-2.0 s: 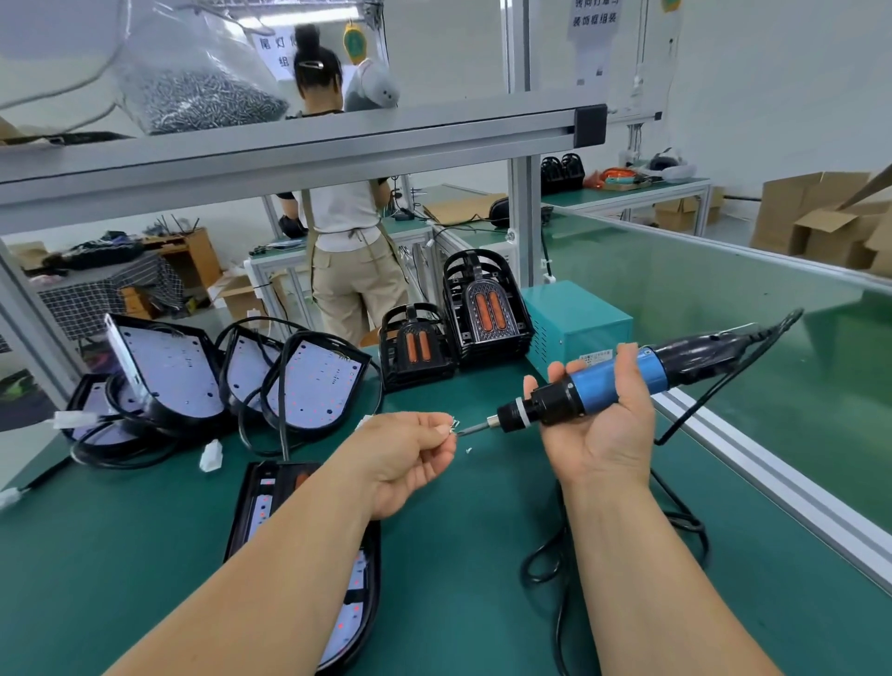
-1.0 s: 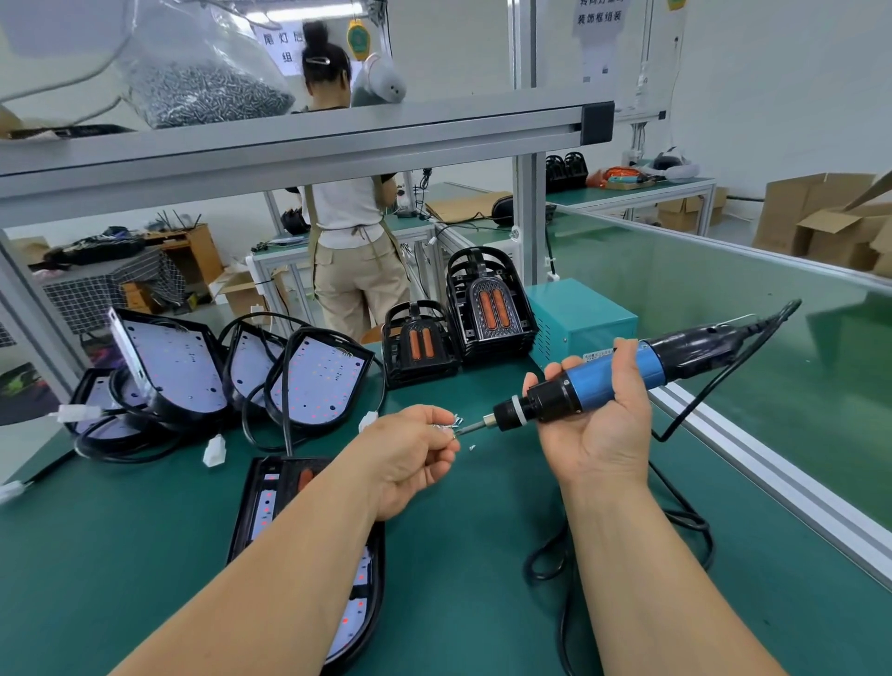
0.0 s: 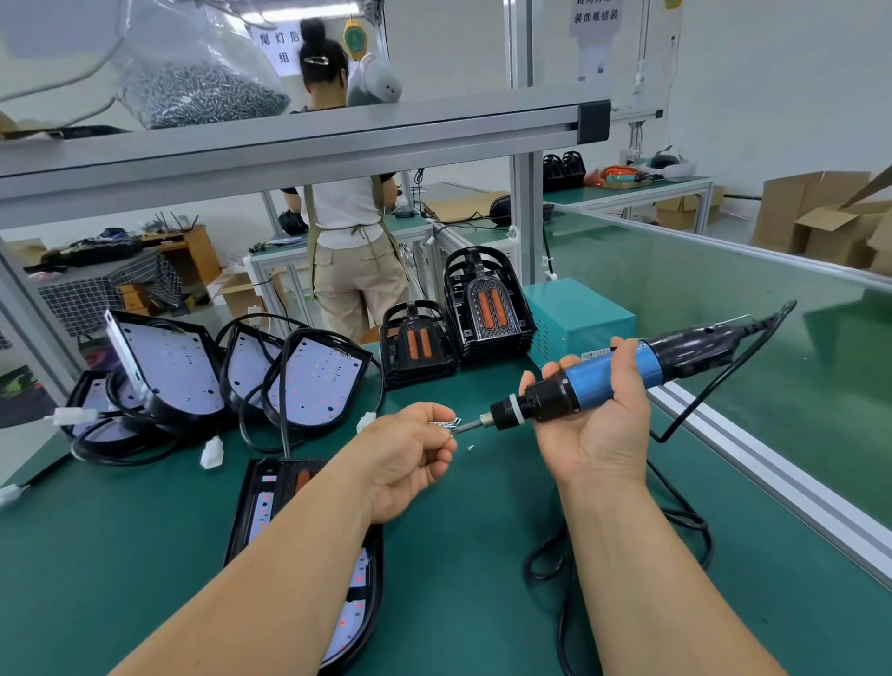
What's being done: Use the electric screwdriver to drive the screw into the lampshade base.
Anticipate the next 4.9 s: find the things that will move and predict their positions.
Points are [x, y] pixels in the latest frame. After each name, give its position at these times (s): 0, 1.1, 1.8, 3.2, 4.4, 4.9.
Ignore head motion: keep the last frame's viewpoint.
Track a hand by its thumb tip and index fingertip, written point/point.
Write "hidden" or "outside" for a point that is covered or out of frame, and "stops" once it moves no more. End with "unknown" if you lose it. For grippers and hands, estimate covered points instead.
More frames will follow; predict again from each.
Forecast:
blue and black electric screwdriver: [608, 378] [523, 317] [465, 368] [390, 348] stops
small silver screw: [450, 429] [420, 428] [351, 475] [332, 484] [339, 489] [336, 489]
left hand: [446, 440]/[459, 419] [415, 435]/[430, 414] [322, 496]/[258, 444] [322, 507]/[310, 484] stops
right hand: [623, 335]/[601, 343] [518, 252]/[510, 270] [454, 311]/[464, 332] [351, 303]/[375, 318] [358, 301]/[383, 310] [349, 307]/[375, 321]

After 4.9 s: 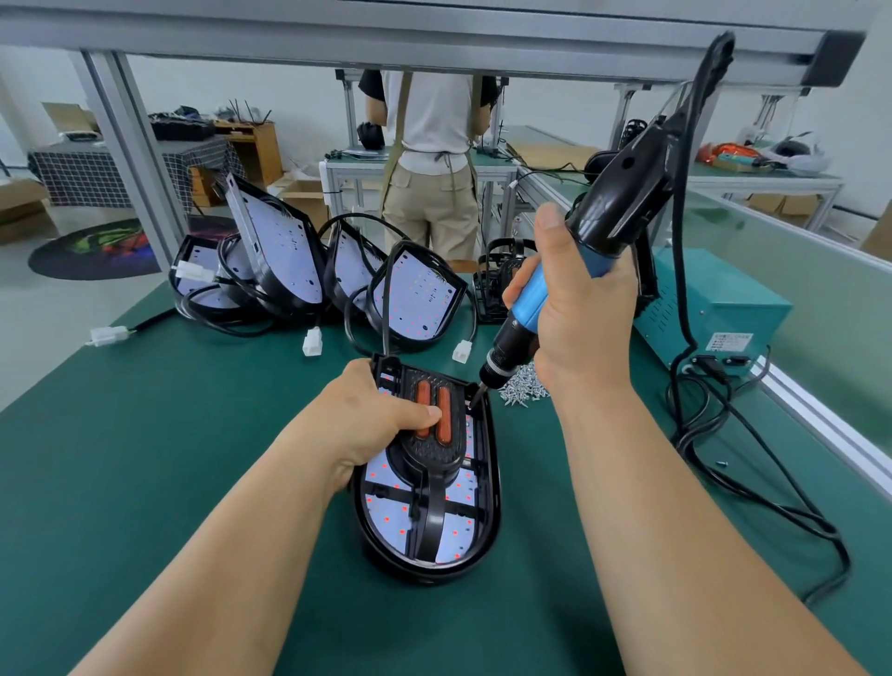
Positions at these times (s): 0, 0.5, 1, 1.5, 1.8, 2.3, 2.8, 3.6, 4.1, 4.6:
blue and black electric screwdriver: [569, 273] [636, 302] [643, 390] [642, 388] [640, 388] [647, 376] [679, 365] [680, 362] [686, 356] [652, 350]
black lampshade assembly with orange strips: [429, 460] [421, 443] [417, 425] stops
small silver screw: hidden hidden hidden hidden hidden hidden [517, 376] [516, 382] [522, 387] [468, 405]
left hand: [439, 419]/[416, 395] [432, 412]/[404, 388] [421, 345]/[391, 305] [511, 391]/[516, 396] [502, 385]/[513, 391] [495, 341]/[505, 348] [509, 374]/[519, 370] [501, 386]/[518, 372] [520, 368]/[532, 371] [392, 392]/[398, 399]
right hand: [537, 214]/[551, 239] [654, 233]/[649, 265] [652, 327]/[644, 362] [648, 326]/[633, 356] [645, 328]/[635, 357] [669, 323]/[648, 352] [734, 316]/[691, 337] [736, 310]/[695, 331] [744, 302]/[700, 326] [706, 287]/[661, 316]

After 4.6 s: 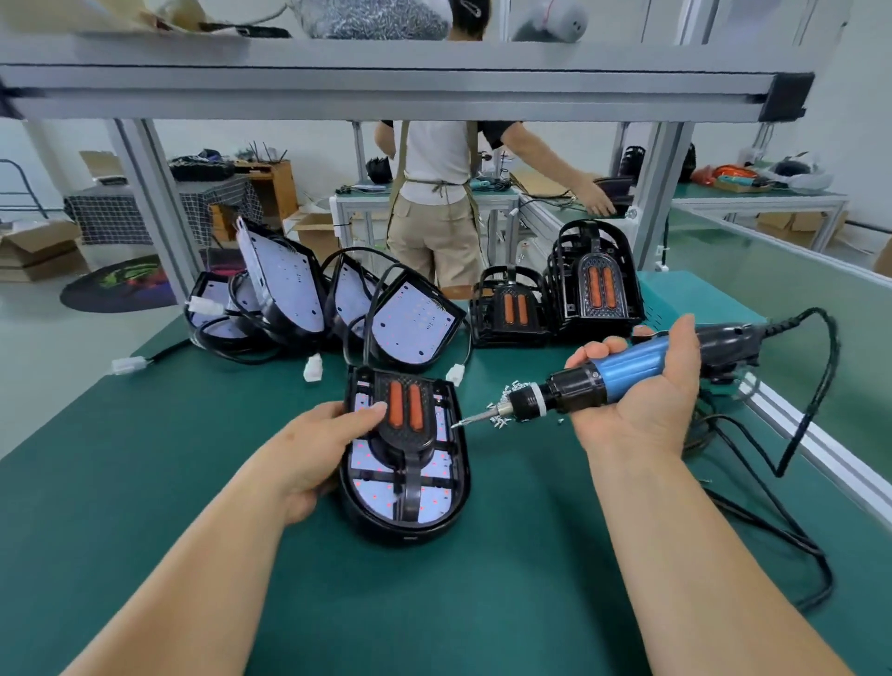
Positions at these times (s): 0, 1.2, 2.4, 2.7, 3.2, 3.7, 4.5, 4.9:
blue and black electric screwdriver: [627, 371] [379, 310] [414, 323] [415, 323] [410, 325] [398, 329] [576, 375] [576, 392]
black lampshade assembly with orange strips: [406, 446] [404, 445] [408, 447] [409, 447] [409, 448] [408, 449] [385, 410] [390, 401]
small silver screw: [456, 425] [340, 468] [349, 472] [349, 473] [345, 475] [339, 473] hidden hidden
left hand: [385, 414]/[391, 420] [395, 422]/[400, 417] [393, 419]/[396, 414] [393, 419]/[396, 413] [391, 420]/[393, 414] [391, 420]/[394, 415] [357, 380]/[368, 347] [362, 379]/[360, 329]
right hand: [674, 310]/[635, 339] [389, 250]/[397, 283] [426, 250]/[433, 285] [424, 251]/[432, 286] [422, 253]/[428, 289] [416, 259]/[418, 294] [551, 325]/[567, 345] [552, 381]/[576, 400]

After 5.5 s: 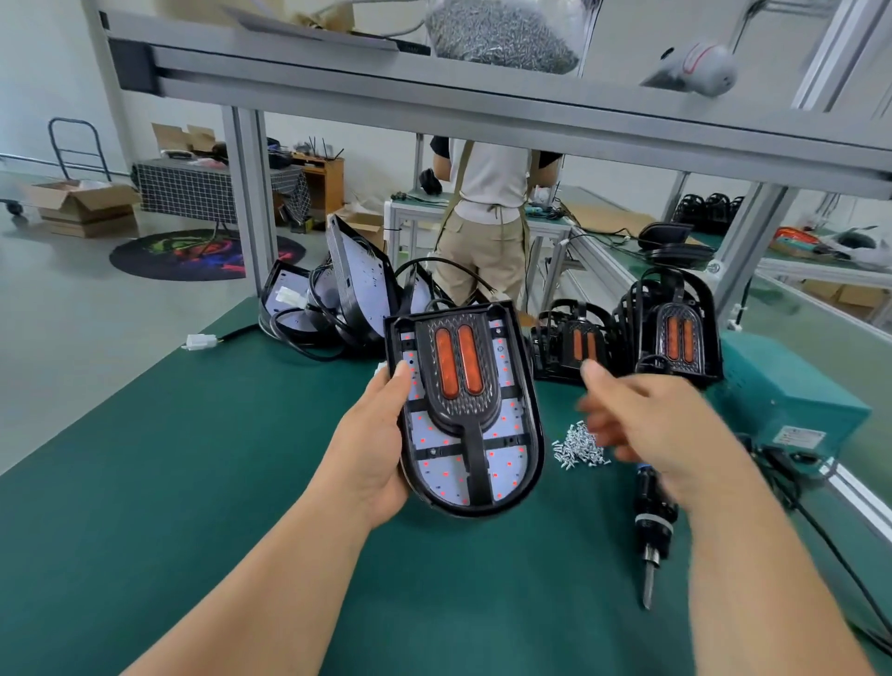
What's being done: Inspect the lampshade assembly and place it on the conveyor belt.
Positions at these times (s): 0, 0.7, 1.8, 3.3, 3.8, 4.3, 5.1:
black lampshade assembly with orange strips: [463, 404] [465, 386] [463, 351] [414, 437] [464, 474] [497, 466] [307, 301]
left hand: [412, 363]/[441, 353] [463, 427]/[470, 397] [448, 399]/[433, 343] [408, 411]/[454, 423] [456, 493]/[474, 435] [492, 487]/[489, 410] [302, 306]/[322, 293]
right hand: [568, 366]/[577, 421] [478, 411]/[482, 407] [460, 404]/[461, 376] [483, 390]/[471, 368] [522, 375]/[495, 371] [536, 361]/[481, 389] [473, 402]/[444, 423]

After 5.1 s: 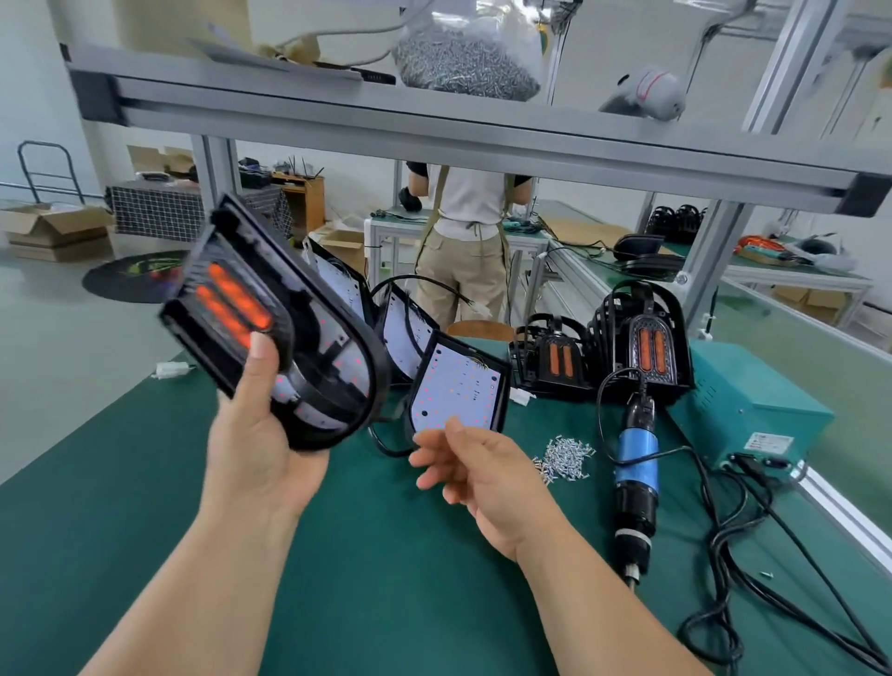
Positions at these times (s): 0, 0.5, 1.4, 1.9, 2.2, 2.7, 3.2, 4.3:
black lampshade assembly with orange strips: [276, 328] [387, 386] [376, 386] [399, 392] [418, 398] [446, 423] [459, 427] [410, 403]
left hand: [269, 334]/[293, 318] [390, 399]/[426, 395] [362, 400]/[392, 386] [412, 415]/[389, 363] [427, 412]/[403, 362] [439, 445]/[428, 419] [376, 411]/[384, 387] [366, 374]/[369, 349]
right hand: [449, 422]/[420, 445] [411, 435]/[397, 412] [424, 449]/[413, 445] [450, 410]/[432, 378] [462, 408]/[447, 390] [455, 395]/[444, 389] [478, 406]/[454, 399] [465, 389]/[412, 397]

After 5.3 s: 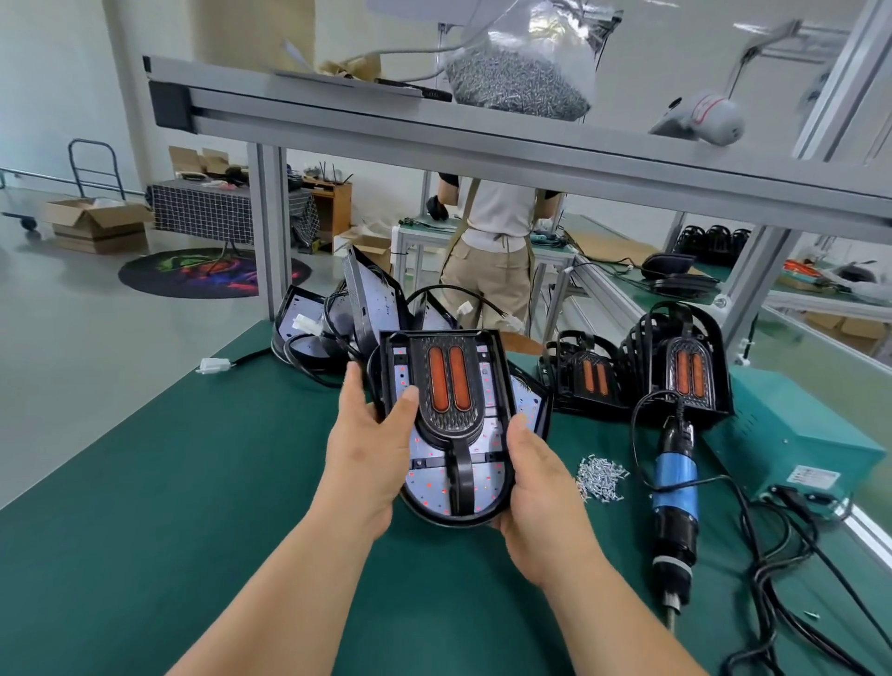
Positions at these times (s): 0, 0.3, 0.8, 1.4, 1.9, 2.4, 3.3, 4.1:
black lampshade assembly with orange strips: [449, 421] [491, 403] [491, 399] [615, 407] outside hidden hidden hidden
left hand: [411, 380]/[371, 348] [436, 410]/[441, 373] [433, 397]/[464, 365] [533, 396]/[557, 355] outside outside outside [703, 435]/[711, 422]
right hand: [507, 414]/[465, 418] [548, 410]/[503, 418] [545, 405]/[544, 381] [656, 421]/[649, 391] outside unknown

